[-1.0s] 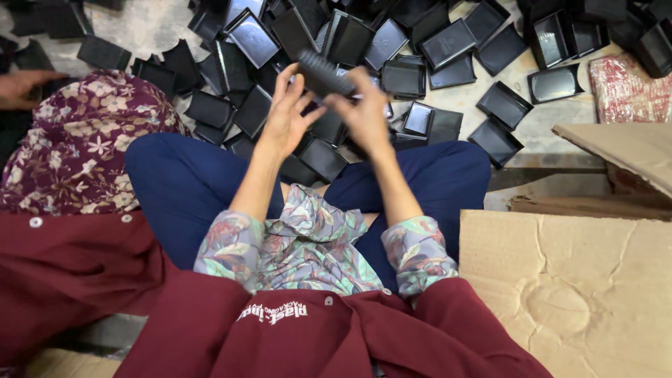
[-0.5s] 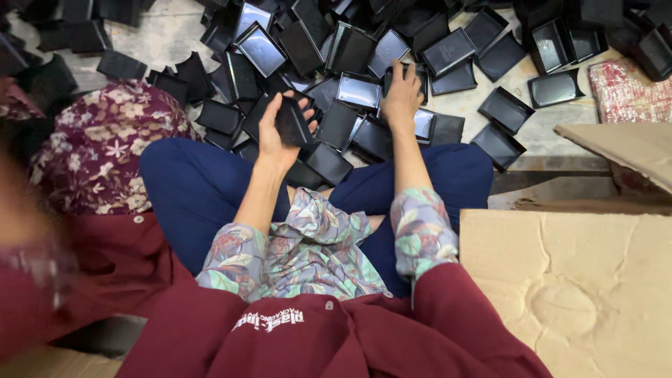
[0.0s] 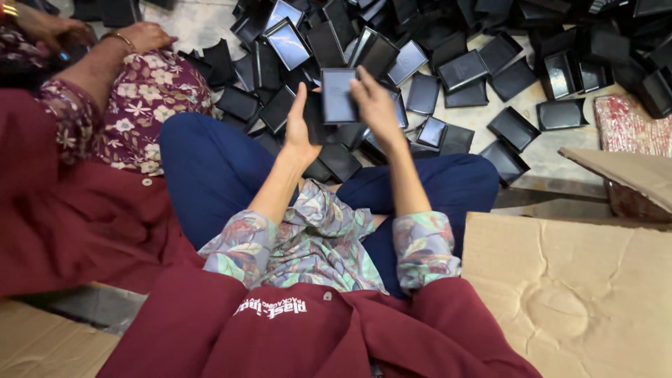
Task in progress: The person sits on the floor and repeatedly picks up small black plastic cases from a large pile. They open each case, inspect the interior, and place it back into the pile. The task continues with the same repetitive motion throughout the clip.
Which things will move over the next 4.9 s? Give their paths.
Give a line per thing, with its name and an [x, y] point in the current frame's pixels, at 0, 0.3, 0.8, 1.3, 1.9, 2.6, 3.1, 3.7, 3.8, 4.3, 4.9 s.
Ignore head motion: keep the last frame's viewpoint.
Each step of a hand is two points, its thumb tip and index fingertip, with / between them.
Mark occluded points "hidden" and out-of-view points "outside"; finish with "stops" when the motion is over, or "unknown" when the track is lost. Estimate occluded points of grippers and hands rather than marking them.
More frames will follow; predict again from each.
black plastic case half: [317, 118] [324, 110] [318, 93] [319, 81] [329, 81] [328, 232] stops
black plastic case lid: [339, 96] [336, 87] [322, 91] [323, 76] [332, 74] hidden hidden hidden hidden hidden hidden
black plastic case half: hidden hidden hidden hidden hidden [264, 61] [302, 105] [292, 111] [299, 116] [302, 112] [304, 104]
black plastic case lid: hidden hidden hidden hidden hidden hidden [344, 93] [344, 93] [345, 94] [324, 101] [316, 99]
left hand: [300, 85]/[325, 90] [303, 79]/[326, 77] [297, 66]/[317, 66] [282, 60]/[298, 55] [307, 74]/[311, 66] [274, 72]/[253, 54] [299, 110]/[282, 87] [287, 93]/[289, 84] [281, 91]/[294, 89] [286, 84]/[310, 86] [281, 77]/[305, 74]
right hand: [351, 82]/[357, 68] [329, 93]/[344, 65] [319, 99]/[328, 69] [321, 107]/[332, 68] [340, 89]/[344, 81] [348, 100]/[349, 94] [316, 114]/[321, 97] [337, 121]/[348, 109] [340, 115]/[352, 106] [340, 87]/[343, 90] [311, 106]/[318, 81]

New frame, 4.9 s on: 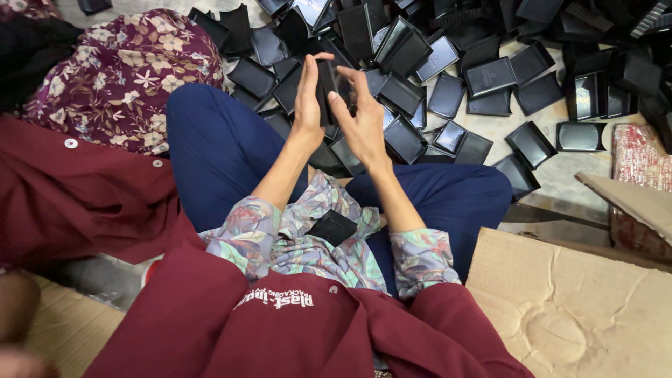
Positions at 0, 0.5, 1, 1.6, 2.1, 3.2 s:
black plastic case half: [333, 228] [333, 228] [333, 228] [333, 228] [346, 209] hidden
black plastic case half: [326, 92] [335, 83] [317, 85] [375, 82] [379, 102] hidden
black plastic case lid: [340, 90] [340, 83] [321, 85] hidden hidden hidden
left hand: [304, 60]/[330, 60] [314, 59]/[335, 57] [290, 52]/[313, 55] [348, 136]/[342, 131] [350, 200]/[346, 186] [336, 96]/[323, 86]
right hand: [334, 96]/[344, 70] [336, 91]/[345, 66] [313, 112]/[323, 68] [402, 68]/[402, 59] [397, 73]/[392, 73] [386, 90]/[388, 92]

